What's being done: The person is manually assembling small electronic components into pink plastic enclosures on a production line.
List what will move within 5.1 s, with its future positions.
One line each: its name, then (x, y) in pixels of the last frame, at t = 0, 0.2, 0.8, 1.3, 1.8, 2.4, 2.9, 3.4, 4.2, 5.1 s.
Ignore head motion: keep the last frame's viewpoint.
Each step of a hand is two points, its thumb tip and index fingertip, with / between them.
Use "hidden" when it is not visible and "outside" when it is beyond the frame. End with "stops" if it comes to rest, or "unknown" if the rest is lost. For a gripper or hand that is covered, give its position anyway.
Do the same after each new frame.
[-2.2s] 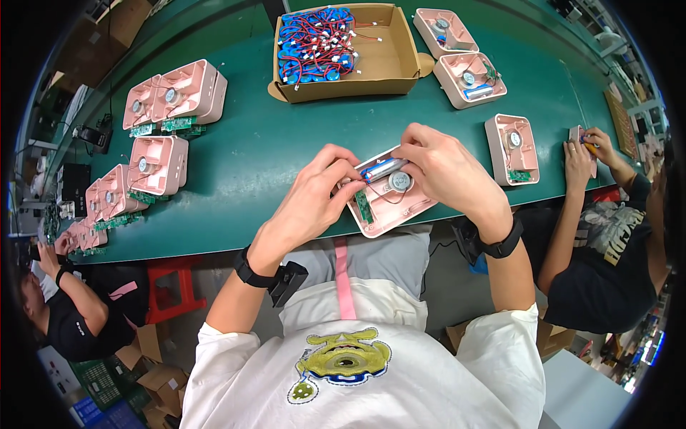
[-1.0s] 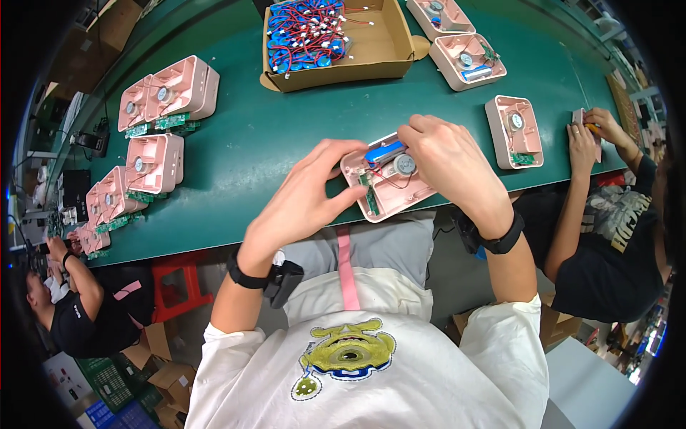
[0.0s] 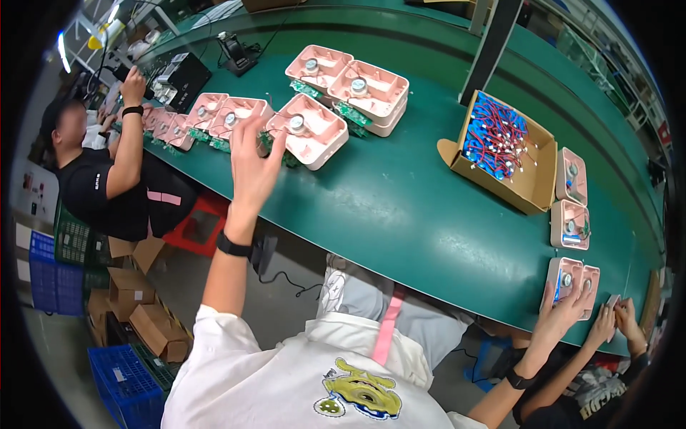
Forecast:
pink plastic enclosure with speaker: (308, 128) (302, 127) (363, 186) (462, 246) (466, 252) stops
pink plastic enclosure with speaker: (322, 151) (314, 149) (354, 176) (468, 203) stops
green circuit board: (269, 143) (269, 143) (269, 143) (269, 143) (436, 203) (429, 201) (431, 203) (452, 206) (443, 209) (434, 199)
left hand: (279, 135)/(270, 119) (283, 116)/(274, 98) (356, 180)/(354, 149) (421, 202)/(409, 181) (437, 218)/(432, 203) (434, 216)/(438, 202) (435, 210)/(431, 206) (445, 212)/(451, 199) (439, 215)/(451, 202) (434, 205)/(440, 197)
right hand: (553, 283)/(570, 272) (449, 245)/(469, 206) (355, 242)/(383, 191) (435, 281)/(487, 254) (457, 190)/(462, 194) (508, 209)/(498, 201) (500, 218)/(490, 212) (465, 217)/(470, 220) (460, 215)/(462, 219) (527, 160)/(527, 149)

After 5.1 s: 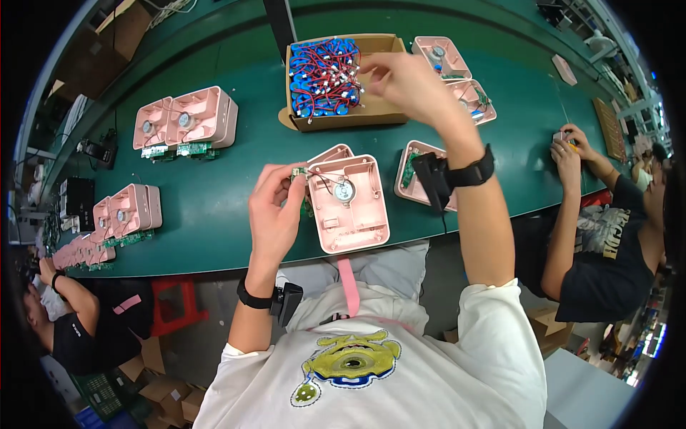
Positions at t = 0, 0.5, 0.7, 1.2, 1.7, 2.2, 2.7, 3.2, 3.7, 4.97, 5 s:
blue battery with wires: hidden (344, 87) (350, 81) (382, 59) (355, 109) (386, 117) (392, 123) (391, 123) (380, 121) (383, 141) (383, 141)
blue battery with wires: hidden hidden hidden (365, 98) (377, 129) (365, 144) (365, 144) (374, 145) hidden hidden hidden
left hand: (300, 178)/(303, 167) (300, 178)/(303, 166) (298, 180)/(301, 168) (301, 178)/(300, 168) (304, 177)/(302, 170) (305, 179)/(302, 171) (303, 176)/(301, 168) (298, 171)/(289, 156) (394, 126)/(382, 112) (385, 137)/(374, 103) (385, 136)/(374, 101)
right hand: (371, 78)/(367, 67) (358, 46)/(351, 43) (370, 35)/(359, 29) (404, 10)/outside (383, 41)/(372, 42) (382, 68)/(378, 72) (404, 62)/(397, 65) (386, 77)/(384, 75) (401, 71)/(396, 65) (393, 114)/(399, 111) (392, 114)/(398, 112)

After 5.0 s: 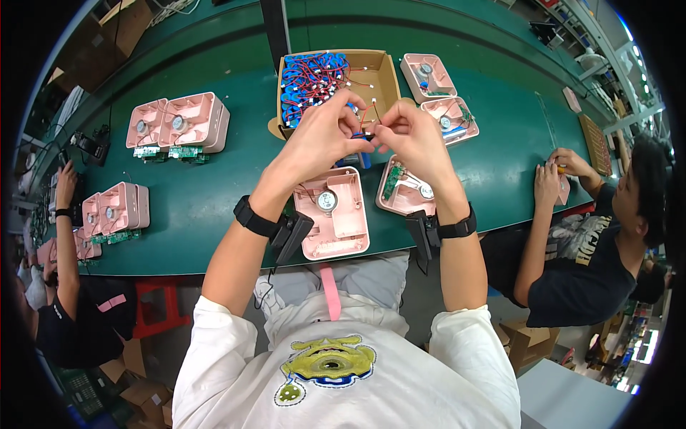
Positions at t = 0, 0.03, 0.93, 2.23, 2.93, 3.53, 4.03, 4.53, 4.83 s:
pink plastic enclosure with speaker: (331, 213) (331, 213) (331, 213) (331, 213) (331, 213) (328, 207) (451, 179) (482, 174) (495, 169)
pink plastic enclosure with speaker: (311, 180) (311, 180) (311, 180) (311, 180) (311, 180) (311, 180) (311, 180) (304, 195) (303, 201)
blue battery with wires: (364, 153) (364, 154) (390, 143) hidden hidden (334, 174) (467, 151) (486, 153) (495, 155)
green circuit board: hidden hidden hidden (295, 181) (294, 183) (307, 212) (432, 164) (475, 159) (475, 152)
left hand: (367, 149)/(358, 117) (367, 149)/(359, 115) (313, 146)/(303, 130) (295, 188)/(293, 176) (295, 188)/(291, 178) (294, 200)/(297, 188) (275, 190)/(272, 177) (282, 182)/(282, 163) (372, 205)/(374, 188)
right hand: (375, 128)/(381, 126) (375, 128)/(381, 126) (414, 95)/(396, 97) (308, 185)/(314, 183) (307, 185)/(314, 184) (319, 220)/(331, 162) (442, 184)/(472, 136) (458, 155)/(479, 132) (348, 156)/(342, 141)

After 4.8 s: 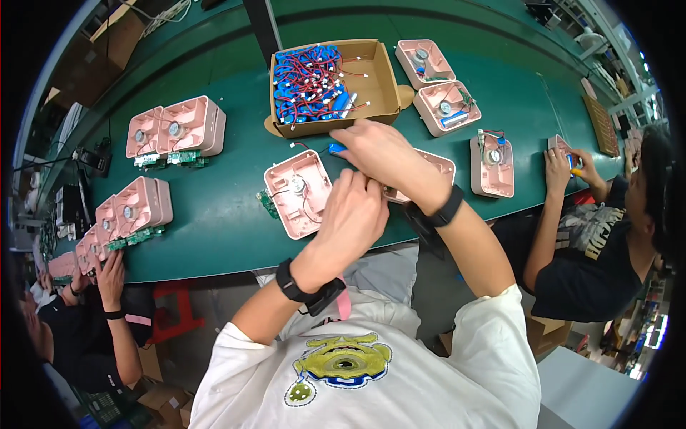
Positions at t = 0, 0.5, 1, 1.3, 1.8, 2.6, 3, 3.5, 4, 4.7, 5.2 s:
pink plastic enclosure with speaker: (421, 176) (421, 176) (421, 176) (421, 176) (424, 188) (416, 198) (409, 199) (414, 192) (412, 198) (424, 194) (494, 166)
blue battery with wires: (341, 149) (365, 155) (402, 164) (415, 162) (446, 174) (427, 191) (426, 184) (425, 176) (422, 181) (408, 181) (488, 163)
green circuit board: hidden hidden hidden hidden (407, 167) (403, 163) (403, 164) (393, 164) (388, 179) hidden hidden
left hand: (374, 200)/(376, 183) (388, 186)/(386, 172) (394, 170)/(394, 155) (392, 163)/(389, 159) (403, 165)/(400, 157) (399, 168)/(397, 163) (400, 171)/(397, 166) (393, 167)/(392, 158) (391, 180)/(383, 173) (393, 207)/(388, 197) (280, 232)/(274, 212)
right hand: (348, 151)/(341, 136) (319, 146)/(308, 141) (443, 131)/(430, 120) (452, 143)/(440, 141) (477, 133)/(462, 129) (416, 167)/(415, 167) (414, 166)/(414, 169) (441, 187)/(440, 162) (427, 193)/(421, 169) (406, 221)/(414, 183) (484, 184)/(498, 157)

